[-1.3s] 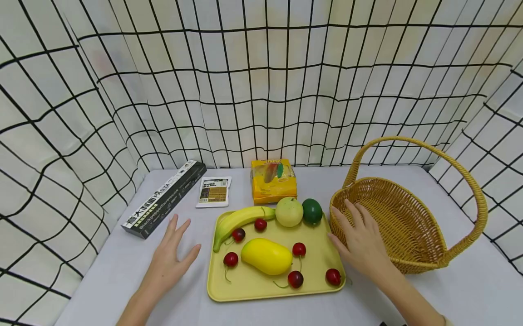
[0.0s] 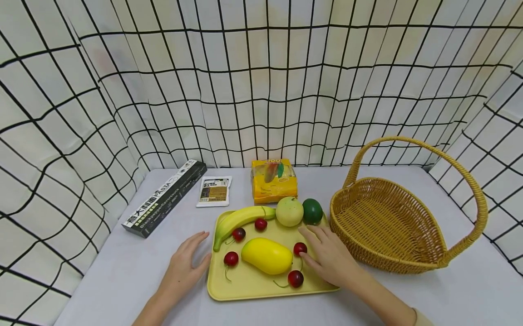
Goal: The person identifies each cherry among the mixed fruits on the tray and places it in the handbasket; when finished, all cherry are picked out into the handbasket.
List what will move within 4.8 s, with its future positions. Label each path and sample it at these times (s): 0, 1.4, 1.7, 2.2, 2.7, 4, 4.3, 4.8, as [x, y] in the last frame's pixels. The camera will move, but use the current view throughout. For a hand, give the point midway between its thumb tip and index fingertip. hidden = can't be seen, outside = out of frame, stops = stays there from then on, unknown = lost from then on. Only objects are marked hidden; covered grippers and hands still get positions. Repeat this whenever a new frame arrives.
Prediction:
red cherry: [300, 249] [299, 254] [299, 255] [299, 253] [301, 249] [314, 232] [320, 239] [312, 282]
right hand: [289, 240] [283, 252] [284, 254] [284, 253] [285, 247] [299, 231] [308, 226] [311, 228]

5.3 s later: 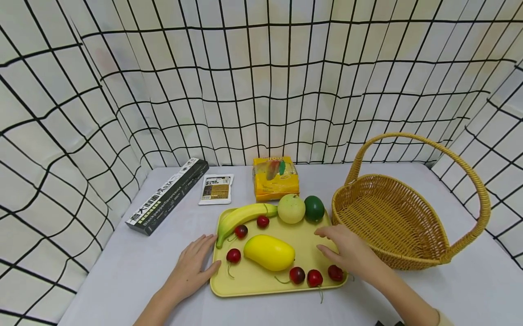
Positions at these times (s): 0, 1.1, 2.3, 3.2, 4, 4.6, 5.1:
red cherry: [315, 278] [312, 279] [313, 280] [312, 275] [322, 242] [344, 216] [355, 211]
right hand: [306, 241] [296, 273] [298, 282] [296, 275] [306, 242] [329, 216] [340, 210]

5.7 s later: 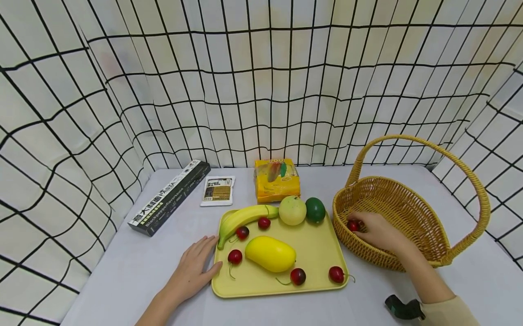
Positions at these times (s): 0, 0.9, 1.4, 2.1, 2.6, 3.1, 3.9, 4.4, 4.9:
right hand: [339, 225] [340, 227] [340, 225] [339, 211] [331, 222] [322, 246] [316, 274] [317, 279] [319, 278]

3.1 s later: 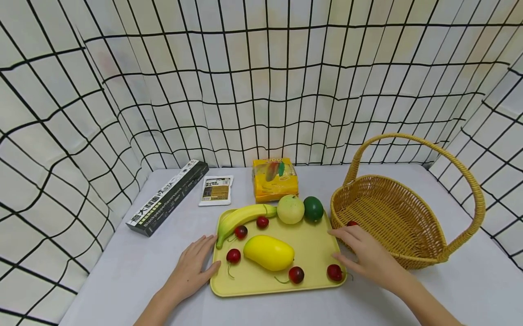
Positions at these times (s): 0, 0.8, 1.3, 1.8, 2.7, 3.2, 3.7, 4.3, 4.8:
red cherry: [334, 273] [334, 273] [335, 273] [334, 273] [334, 275] [332, 273] [330, 271] [326, 262] [333, 239]
right hand: [320, 244] [314, 272] [316, 277] [318, 277] [319, 279] [317, 276] [315, 271] [311, 260] [318, 240]

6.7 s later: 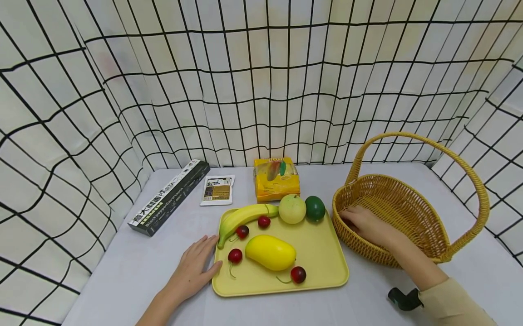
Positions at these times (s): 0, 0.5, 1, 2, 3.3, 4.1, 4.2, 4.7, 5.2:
right hand: [330, 219] [331, 220] [330, 221] [332, 215] [300, 248] [287, 277] [287, 278] [285, 282] [285, 283]

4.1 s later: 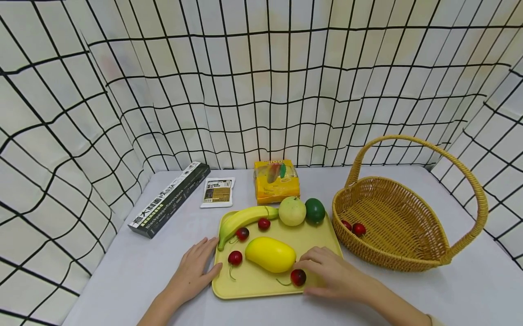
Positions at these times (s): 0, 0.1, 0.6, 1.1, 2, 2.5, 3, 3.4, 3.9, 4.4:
dark red cherry: [298, 277] [298, 277] [299, 279] [301, 282] [302, 281] [301, 281] [301, 280] [305, 271] [320, 247] [335, 232]
right hand: [288, 279] [287, 280] [285, 283] [286, 285] [287, 283] [286, 282] [286, 281] [291, 272] [304, 248] [322, 233]

